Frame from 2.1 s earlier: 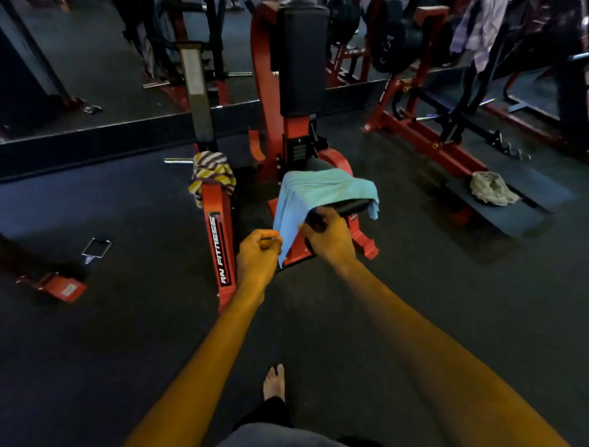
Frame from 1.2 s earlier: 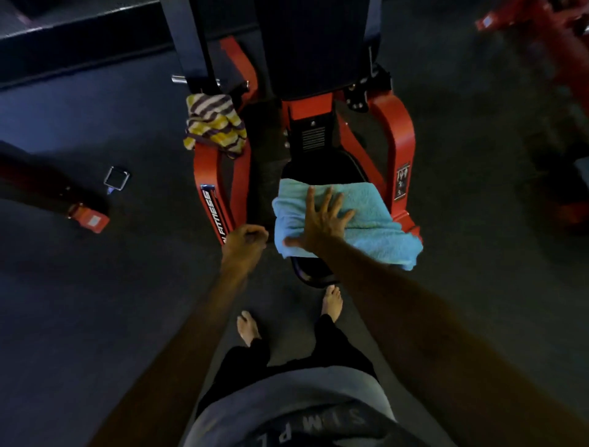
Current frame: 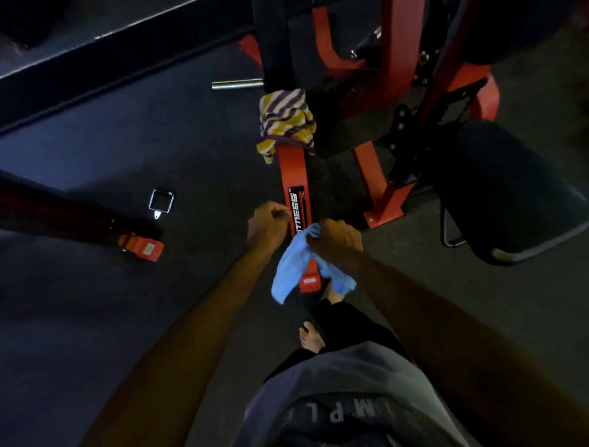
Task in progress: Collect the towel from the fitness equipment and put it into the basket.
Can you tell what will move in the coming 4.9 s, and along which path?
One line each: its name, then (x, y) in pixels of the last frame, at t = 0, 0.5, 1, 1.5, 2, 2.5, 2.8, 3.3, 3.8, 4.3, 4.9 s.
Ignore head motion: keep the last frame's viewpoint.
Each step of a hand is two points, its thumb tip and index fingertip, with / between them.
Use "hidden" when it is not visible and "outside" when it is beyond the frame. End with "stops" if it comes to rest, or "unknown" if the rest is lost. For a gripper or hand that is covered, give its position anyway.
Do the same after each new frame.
light blue towel: (306, 261) (294, 199) (280, 191) (279, 194) (262, 293) outside outside hidden hidden hidden hidden
yellow, purple and white striped towel: (286, 123) (286, 123) (285, 116) (276, 169) (265, 233) outside outside hidden hidden hidden hidden
left hand: (283, 214)/(289, 213) (279, 148)/(282, 149) (285, 141)/(293, 125) unknown
right hand: (309, 232)/(319, 230) (295, 173)/(308, 176) (286, 168)/(289, 176) (283, 186)/(290, 191) (268, 300)/(273, 308) outside outside unknown

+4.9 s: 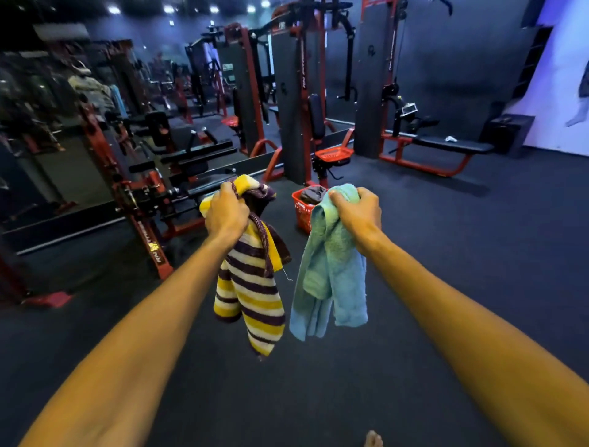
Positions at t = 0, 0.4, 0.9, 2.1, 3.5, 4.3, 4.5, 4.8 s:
light blue towel: (331, 263) (348, 229) (335, 211) (315, 169) (322, 208) stops
yellow, purple and white striped towel: (250, 265) (292, 214) (291, 194) (297, 158) (314, 156) (314, 165) stops
left hand: (235, 204)/(232, 191) (280, 165)/(277, 158) (286, 157)/(285, 153) (293, 137)/(290, 136) (310, 143)/(309, 143) (309, 152)/(310, 153) stops
right hand: (333, 194)/(339, 200) (347, 152)/(351, 156) (330, 146)/(333, 147) (321, 122)/(317, 119) (323, 144)/(321, 144) (323, 147)/(322, 147) (321, 148)/(319, 148) (318, 149)/(318, 150)

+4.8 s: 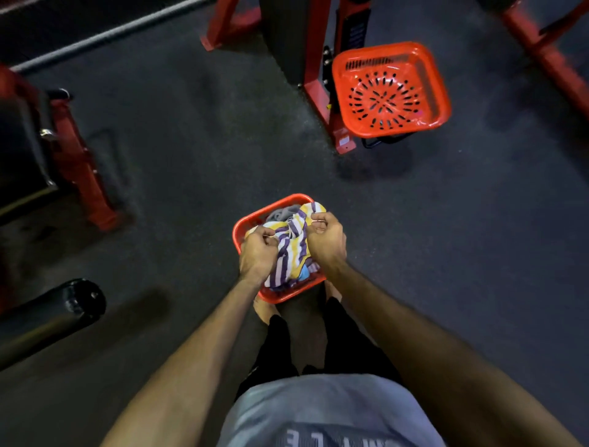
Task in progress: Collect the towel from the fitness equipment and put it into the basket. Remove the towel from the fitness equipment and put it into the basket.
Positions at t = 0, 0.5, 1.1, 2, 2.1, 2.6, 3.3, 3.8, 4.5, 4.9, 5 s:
yellow, purple and white striped towel: (290, 244) (290, 241) (282, 251) (273, 250) (273, 250) (273, 250) hidden hidden hidden hidden hidden
left hand: (272, 238)/(275, 232) (283, 230)/(276, 226) (282, 244)/(264, 229) (231, 273)/(225, 271) (206, 314)/(198, 310) unknown
right hand: (313, 227)/(314, 219) (299, 221)/(307, 213) (283, 237)/(289, 234) (250, 252)/(246, 247) (222, 278)/(217, 271) unknown

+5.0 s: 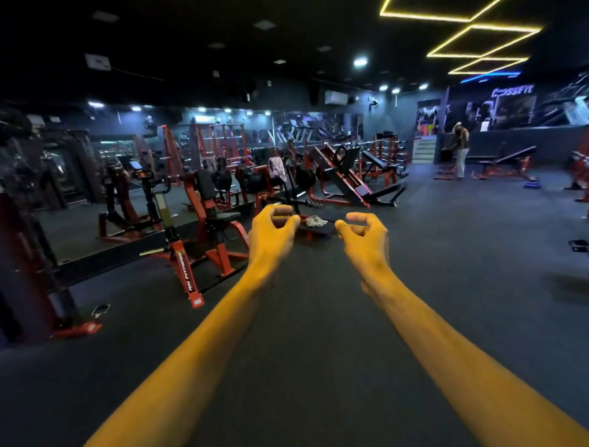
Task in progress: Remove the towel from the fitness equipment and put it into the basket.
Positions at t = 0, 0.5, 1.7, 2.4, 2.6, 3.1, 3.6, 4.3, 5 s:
left hand: (297, 213)/(292, 209) (299, 181)/(296, 179) (289, 179)/(288, 178) (296, 182)/(296, 182) (300, 185)/(299, 185) (298, 187)/(297, 186) (300, 190)/(300, 191) (304, 198)/(304, 199) (304, 222)/(303, 223)
right hand: (337, 219)/(345, 216) (321, 182)/(326, 180) (304, 177)/(307, 177) (305, 180)/(309, 181) (308, 183)/(312, 184) (308, 184)/(310, 185) (307, 189)/(311, 190) (308, 198)/(313, 199) (305, 222)/(313, 220)

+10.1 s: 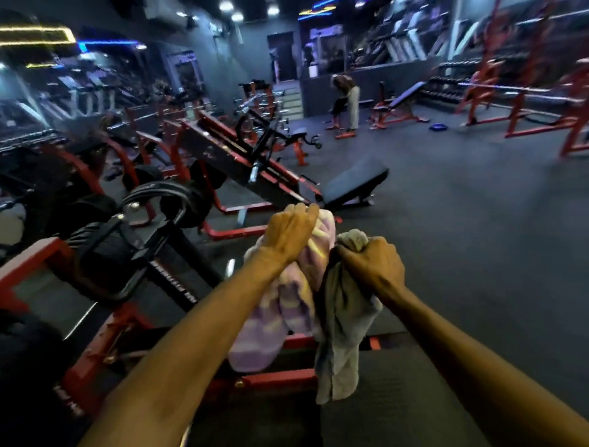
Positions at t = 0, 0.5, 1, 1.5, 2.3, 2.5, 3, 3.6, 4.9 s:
grey-beige towel: (343, 313) outside outside outside hidden hidden hidden hidden hidden
pink and lilac striped towel: (283, 288) (463, 279) outside outside hidden hidden hidden hidden hidden
left hand: (308, 227)/(311, 227) (505, 227)/(509, 225) outside outside unknown
right hand: (345, 244)/(361, 261) outside outside unknown

